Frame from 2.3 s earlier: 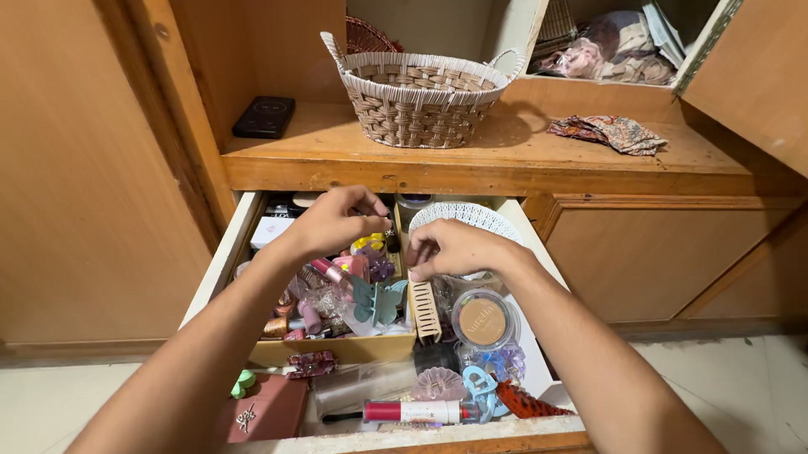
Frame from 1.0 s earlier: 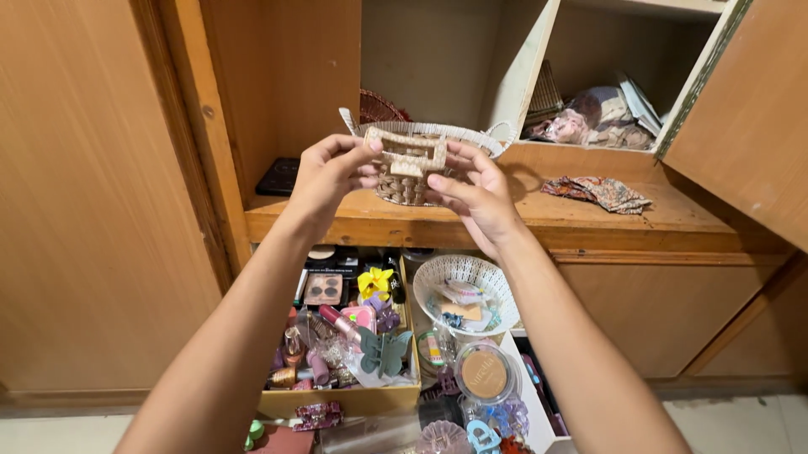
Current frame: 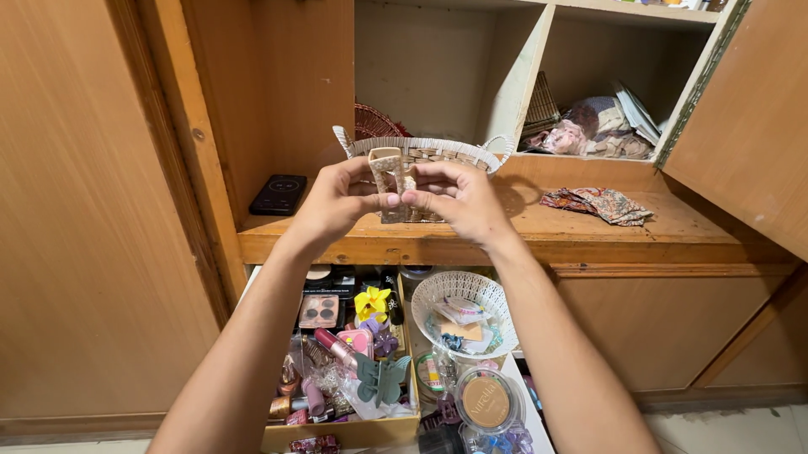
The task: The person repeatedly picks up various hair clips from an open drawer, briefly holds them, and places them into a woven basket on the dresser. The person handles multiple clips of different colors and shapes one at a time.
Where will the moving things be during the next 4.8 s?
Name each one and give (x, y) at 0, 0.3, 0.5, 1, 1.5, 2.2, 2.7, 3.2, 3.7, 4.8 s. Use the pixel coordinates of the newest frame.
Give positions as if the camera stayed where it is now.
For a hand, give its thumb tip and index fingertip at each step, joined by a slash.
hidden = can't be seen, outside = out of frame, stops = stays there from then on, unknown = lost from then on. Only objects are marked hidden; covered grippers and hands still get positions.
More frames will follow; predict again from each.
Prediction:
beige rectangular claw clip: (389, 184) (392, 189) (392, 192) (393, 193) (394, 195) (410, 166) (414, 157) (430, 103) (425, 137) hidden
left hand: (397, 201)/(401, 166) (399, 206)/(402, 175) (398, 210)/(402, 179) (399, 215)/(400, 181) (398, 214)/(401, 184) (383, 173)/(376, 148) (381, 160)/(376, 143) (401, 95)/(396, 85) (409, 114)/(377, 90) (365, 173)/(368, 174)
right hand: (410, 198)/(409, 169) (413, 201)/(412, 175) (413, 204)/(411, 178) (414, 203)/(412, 179) (413, 202)/(409, 178) (435, 173)/(436, 155) (450, 162)/(451, 141) (461, 111)/(461, 96) (446, 117)/(474, 99) (479, 153)/(475, 158)

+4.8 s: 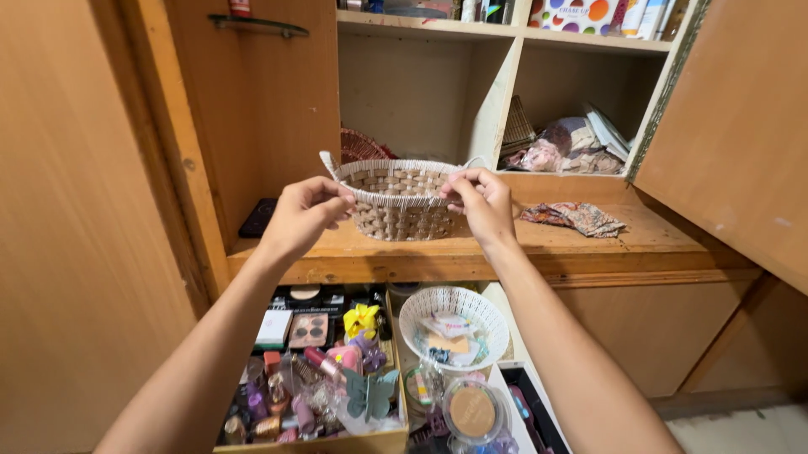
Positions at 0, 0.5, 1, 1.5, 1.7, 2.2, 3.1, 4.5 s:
small purple flower clip: (374, 358) (374, 358) (374, 358) (373, 362) (371, 362) (380, 312) (391, 294) (388, 287)
left hand: (347, 198)/(350, 199) (358, 265)/(362, 261) (369, 357)/(361, 351) (360, 376)/(369, 356) (360, 373)/(366, 355) (374, 327)/(372, 303) (382, 312)/(379, 291) (380, 304)/(381, 284)
right hand: (455, 177)/(451, 181) (417, 263)/(416, 263) (390, 335)/(391, 327) (381, 370)/(383, 354) (374, 369)/(372, 354) (387, 321)/(384, 309) (393, 308)/(398, 285) (392, 304)/(395, 283)

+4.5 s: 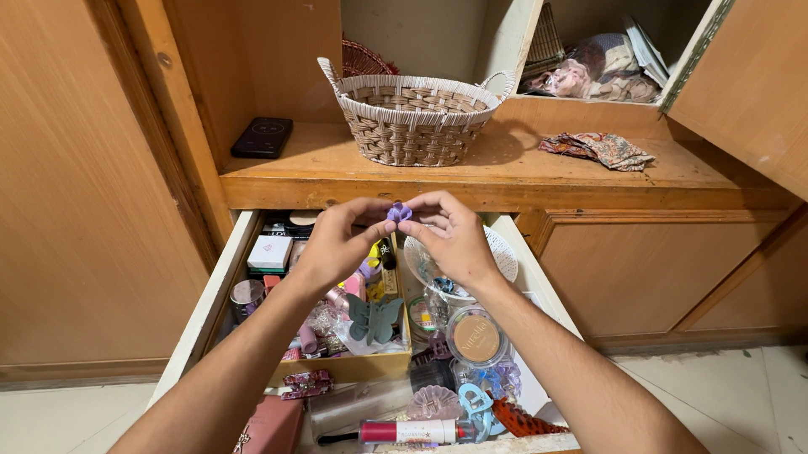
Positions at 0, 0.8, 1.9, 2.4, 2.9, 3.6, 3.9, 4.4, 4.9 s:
small purple flower clip: (399, 213) (399, 200) (416, 69) (418, 33) hidden hidden hidden hidden hidden
left hand: (392, 226)/(393, 206) (390, 214)/(388, 191) (409, 81)/(406, 59) (408, 42)/(408, 34) (391, 58)/(373, 34) (329, 128)/(323, 114) (332, 167)/(330, 157) (345, 222)/(340, 213) (353, 258)/(350, 247)
right hand: (405, 227)/(409, 205) (404, 221)/(407, 192) (429, 80)/(432, 68) (432, 40)/(434, 39) (419, 44)/(439, 27) (402, 110)/(402, 83) (395, 167)/(392, 145) (381, 226)/(373, 209) (383, 247)/(374, 234)

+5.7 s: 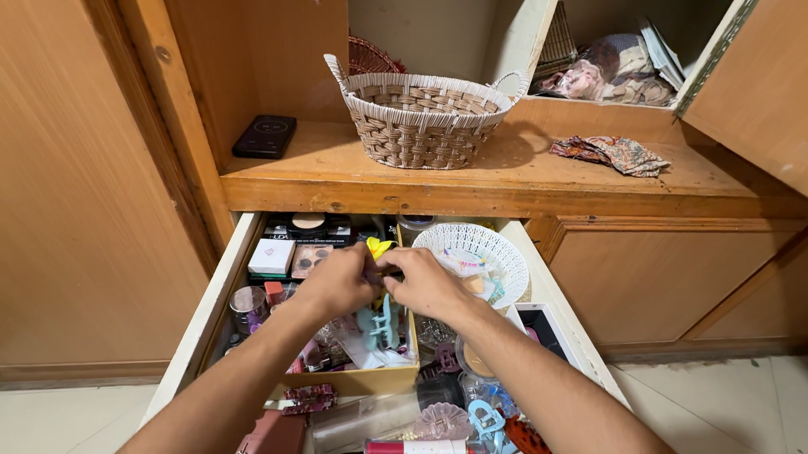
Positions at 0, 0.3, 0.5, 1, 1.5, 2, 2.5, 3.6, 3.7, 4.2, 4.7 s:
large lavender flower clip: hidden hidden (373, 258) (379, 225) (380, 214) (386, 213) (385, 217) (390, 206) (397, 201) stops
left hand: (376, 286)/(366, 268) (378, 281)/(370, 258) (376, 269)/(367, 246) (369, 225)/(366, 207) (369, 220)/(374, 195) (378, 232)/(377, 192) (372, 227)/(374, 202) (379, 214)/(376, 193) (384, 212)/(376, 186) (383, 211)/(384, 200) (376, 204)/(379, 199)
right hand: (387, 281)/(377, 266) (390, 274)/(379, 265) (393, 264)/(381, 249) (392, 249)/(391, 216) (390, 234)/(391, 213) (399, 232)/(397, 213) (395, 235)/(395, 212) (390, 225)/(391, 201) (398, 216)/(400, 193) (396, 216)/(397, 195) (394, 210)/(390, 193)

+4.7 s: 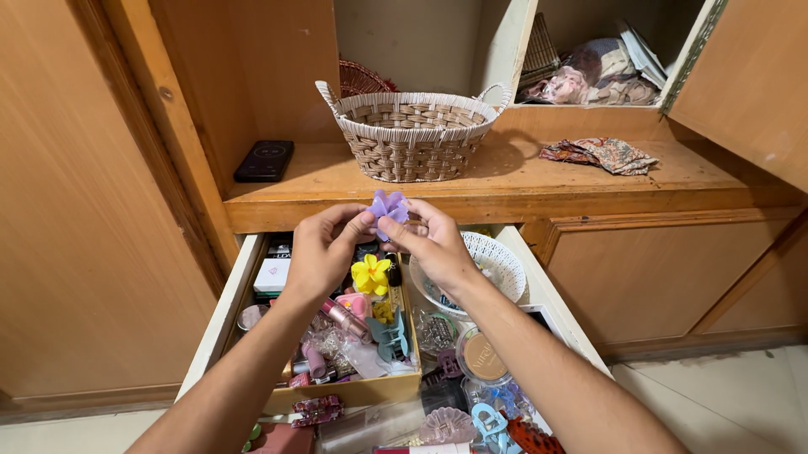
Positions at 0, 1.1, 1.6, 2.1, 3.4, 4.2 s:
large lavender flower clip: (389, 211) (393, 197) (407, 114) (411, 65) hidden hidden
left hand: (369, 217)/(373, 212) (381, 205)/(384, 183) (395, 125)/(388, 104) (398, 71)/(391, 63) (344, 197)/(348, 190) (373, 274)/(368, 250)
right hand: (386, 222)/(382, 206) (402, 206)/(414, 172) (425, 121)/(429, 109) (428, 70)/(431, 63) (391, 205)/(392, 191) (383, 262)/(378, 246)

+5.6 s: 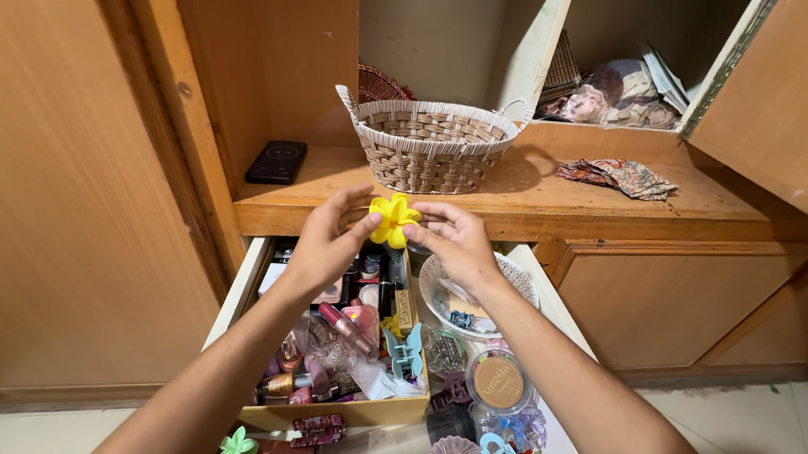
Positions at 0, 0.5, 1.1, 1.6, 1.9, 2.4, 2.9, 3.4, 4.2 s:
large yellow flower clip: (394, 219) (397, 220) (396, 220) (408, 202) (403, 212) (409, 209) (403, 205) stops
left hand: (380, 216)/(375, 186) (384, 222)/(378, 193) (380, 219)/(370, 203) (393, 222)/(387, 202) (379, 209)/(384, 199) (390, 217)/(384, 193) (384, 221)/(381, 187) (384, 218)/(378, 185) (375, 200)/(366, 196)
right hand: (411, 233)/(413, 208) (417, 229)/(417, 207) (416, 231)/(413, 208) (426, 217)/(433, 185) (416, 219)/(415, 195) (420, 217)/(417, 206) (420, 227)/(424, 190) (420, 222)/(424, 192) (422, 213)/(419, 216)

